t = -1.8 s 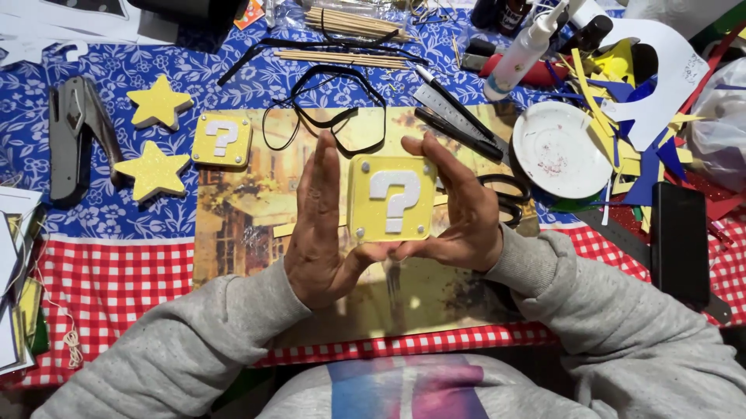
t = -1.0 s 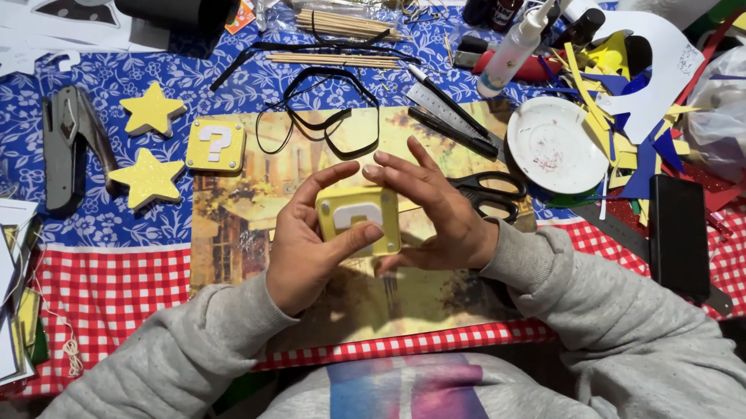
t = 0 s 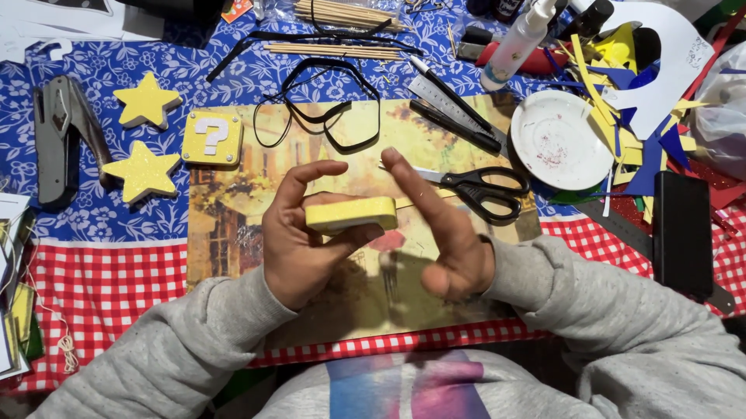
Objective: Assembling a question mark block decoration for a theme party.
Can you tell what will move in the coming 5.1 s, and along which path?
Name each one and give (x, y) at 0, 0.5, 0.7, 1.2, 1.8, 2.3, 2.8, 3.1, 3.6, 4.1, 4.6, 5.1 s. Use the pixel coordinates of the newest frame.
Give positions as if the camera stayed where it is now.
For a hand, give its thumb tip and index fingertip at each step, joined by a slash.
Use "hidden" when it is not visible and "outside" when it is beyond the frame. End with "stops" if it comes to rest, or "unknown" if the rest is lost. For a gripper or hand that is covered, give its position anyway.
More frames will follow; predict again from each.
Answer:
yellow question mark block: (351, 215) (344, 210) (345, 206) (333, 187) (353, 211) (367, 206) (389, 213) (379, 214) (376, 215) (364, 220) stops
left hand: (372, 235)/(341, 167) (366, 222)/(346, 166) (358, 209)/(344, 161) (338, 184)/(329, 147) (362, 206)/(353, 170) (358, 200)/(354, 163) (385, 286)/(358, 162) (384, 271)/(350, 169) (380, 261)/(352, 166) (377, 254)/(329, 156) (386, 253)/(329, 161) (384, 253)/(329, 163)
right hand: (430, 286)/(402, 166) (399, 292)/(388, 169) (428, 280)/(391, 163) (434, 255)/(396, 149) (359, 255)/(374, 151) (371, 244)/(394, 132) (410, 279)/(410, 122) (401, 267)/(411, 127) (407, 276)/(404, 134) (444, 301)/(441, 205) (427, 324)/(436, 256) (426, 337)/(432, 271)

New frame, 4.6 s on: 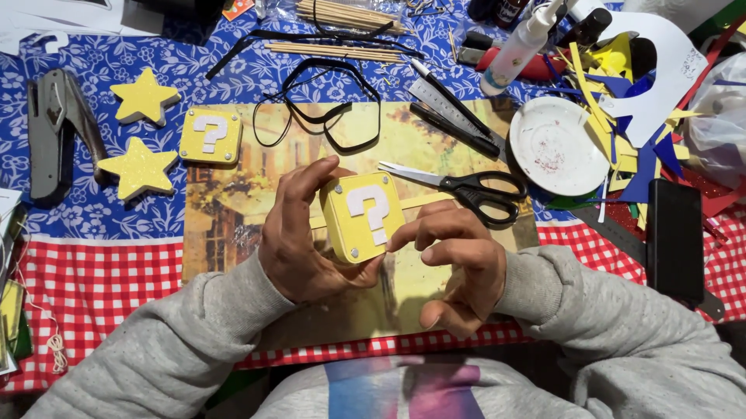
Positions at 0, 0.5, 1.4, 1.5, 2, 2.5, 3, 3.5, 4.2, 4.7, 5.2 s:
yellow question mark block: (362, 216) (364, 218) (364, 224) (364, 223) (378, 305) (373, 238) (380, 223) (373, 225) (365, 228) (356, 221) (350, 222)
left hand: (383, 252)/(328, 159) (380, 252)/(328, 160) (383, 259)/(329, 166) (382, 257)/(327, 164) (390, 345)/(337, 258) (378, 287)/(330, 172) (388, 281)/(336, 158) (386, 275)/(330, 161) (376, 279)/(335, 166) (387, 261)/(339, 175) (385, 259)/(332, 178)
right hand: (423, 321)/(432, 254) (422, 335)/(429, 269) (426, 329)/(432, 265) (426, 324)/(437, 263) (457, 240)/(515, 247) (406, 296)/(398, 167) (407, 266)/(399, 153) (408, 278)/(399, 152) (399, 273)/(403, 151) (445, 297)/(379, 162) (451, 310)/(383, 165)

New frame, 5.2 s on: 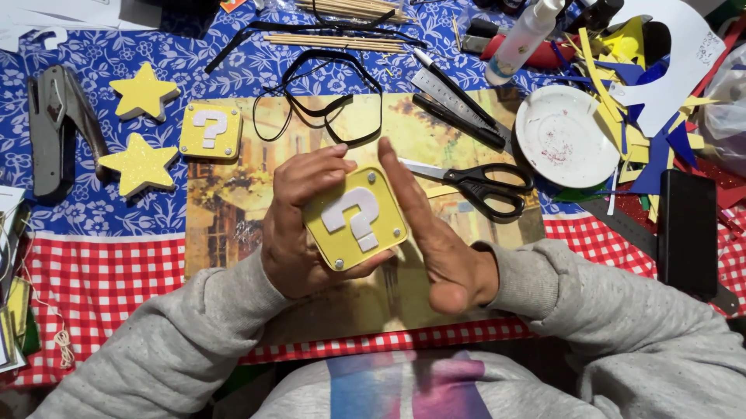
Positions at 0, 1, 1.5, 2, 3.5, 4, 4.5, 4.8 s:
yellow question mark block: (354, 218) (396, 234) (359, 228) (349, 201) (372, 209) (394, 192) (391, 193) (385, 196)
left hand: (390, 255)/(336, 173) (389, 254)/(385, 246) (391, 258)/(343, 200) (379, 251)/(329, 158) (367, 311)/(319, 152) (355, 221)/(314, 155) (355, 221)/(321, 155) (350, 212)/(320, 159)
right hand: (456, 308)/(389, 160) (419, 231)/(414, 178) (479, 280)/(385, 160) (450, 211)/(401, 131) (385, 227)/(386, 168) (399, 217)/(421, 155) (398, 221)/(420, 157) (393, 224)/(411, 160)

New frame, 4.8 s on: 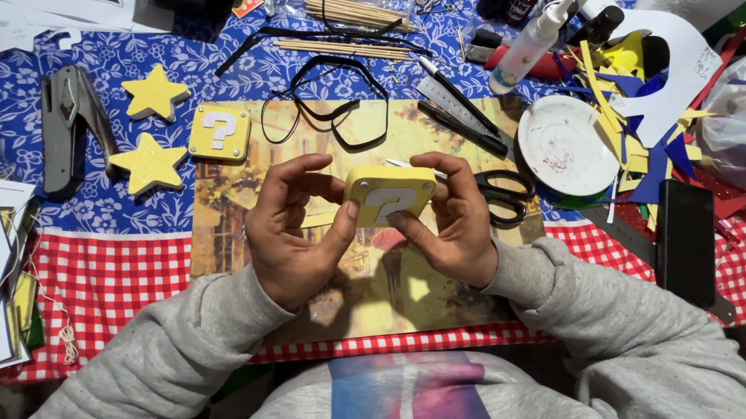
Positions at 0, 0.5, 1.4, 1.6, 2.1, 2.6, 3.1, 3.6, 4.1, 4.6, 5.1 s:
yellow question mark block: (389, 196) (366, 218) (382, 173) (381, 176) (357, 222) (365, 198) (438, 127) (455, 132) (372, 157) (365, 159) (369, 174)
left hand: (354, 211)/(325, 157) (316, 256)/(319, 130) (347, 186)/(331, 146) (347, 188)/(334, 152) (296, 191)/(327, 115) (260, 161)/(310, 99) (355, 182)/(328, 106) (338, 152)/(342, 130) (335, 151)/(319, 102) (355, 179)/(333, 121) (348, 172)/(339, 141)
right hand: (396, 224)/(415, 160) (377, 238)/(376, 178) (393, 192)/(403, 145) (391, 198)/(404, 147) (372, 237)/(367, 182) (382, 210)/(377, 167) (453, 163)/(380, 137) (439, 132)/(375, 135) (392, 139)/(376, 128) (404, 129)/(395, 113) (390, 159)/(397, 104)

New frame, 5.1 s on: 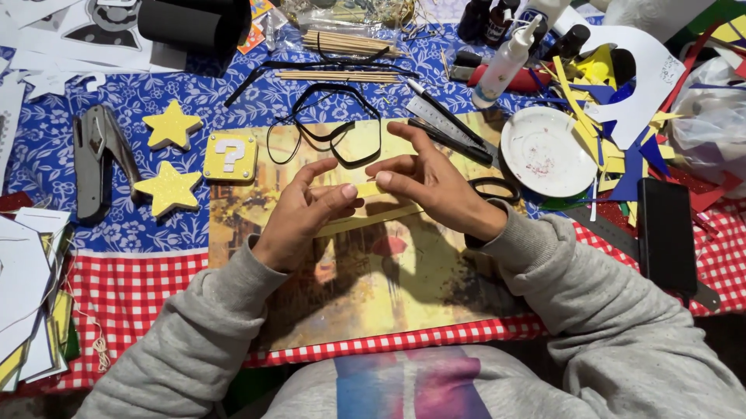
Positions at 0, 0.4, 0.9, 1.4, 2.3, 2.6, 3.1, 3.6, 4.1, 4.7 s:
yellow question mark block: (366, 193) (363, 186) (354, 182) (354, 181) (352, 181) (353, 182) (352, 179) (358, 183) stops
left hand: (346, 192)/(337, 164) (344, 198)/(334, 157) (348, 207)/(307, 142) (337, 205)/(312, 146) (332, 202)/(320, 149) (332, 204)/(320, 151) (324, 198)/(320, 151) (336, 205)/(325, 153) (344, 205)/(323, 150) (347, 205)/(322, 148)
right hand: (384, 178)/(389, 127) (407, 181)/(422, 137) (397, 239)/(427, 227) (375, 193)/(364, 187) (388, 189)/(376, 190) (404, 188)/(409, 196) (381, 193)/(374, 193) (388, 185)/(396, 192) (394, 182)/(389, 192) (386, 218)/(373, 226)

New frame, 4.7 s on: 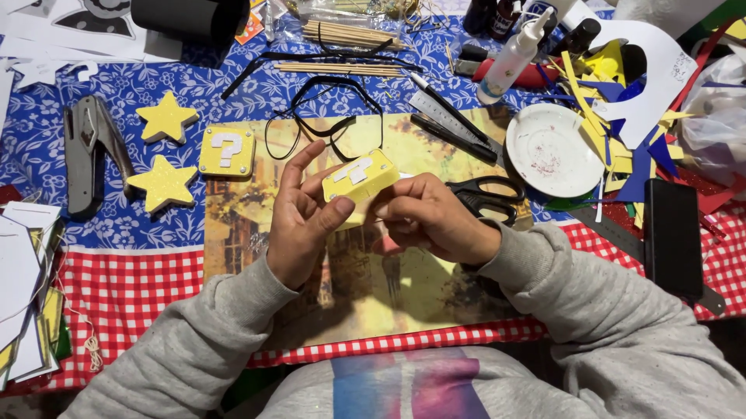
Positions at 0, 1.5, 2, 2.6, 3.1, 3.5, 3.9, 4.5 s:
yellow question mark block: (359, 179) (331, 184) (331, 179) (328, 184) stops
wooden skewer: hidden hidden hidden (375, 189) (336, 229) (346, 226) (356, 240) (377, 286)
clear glue bottle: (511, 62) (511, 62) (511, 62) (511, 62) (492, 43) (488, 23) (556, 120) (585, 169)
left hand: (346, 202)/(320, 143) (346, 224)/(317, 141) (346, 208)/(319, 139) (380, 202)/(384, 197) (338, 212)/(355, 228) (347, 223)/(359, 238) (356, 244)/(364, 252) (377, 290)/(387, 296)
right hand: (386, 215)/(372, 223) (392, 73)/(393, 75) (375, 61)/(380, 59) (400, 161)/(388, 148) (465, 60)/(523, 27) (488, 28)/(496, 19) (541, 155)/(576, 83) outside/(558, 180)

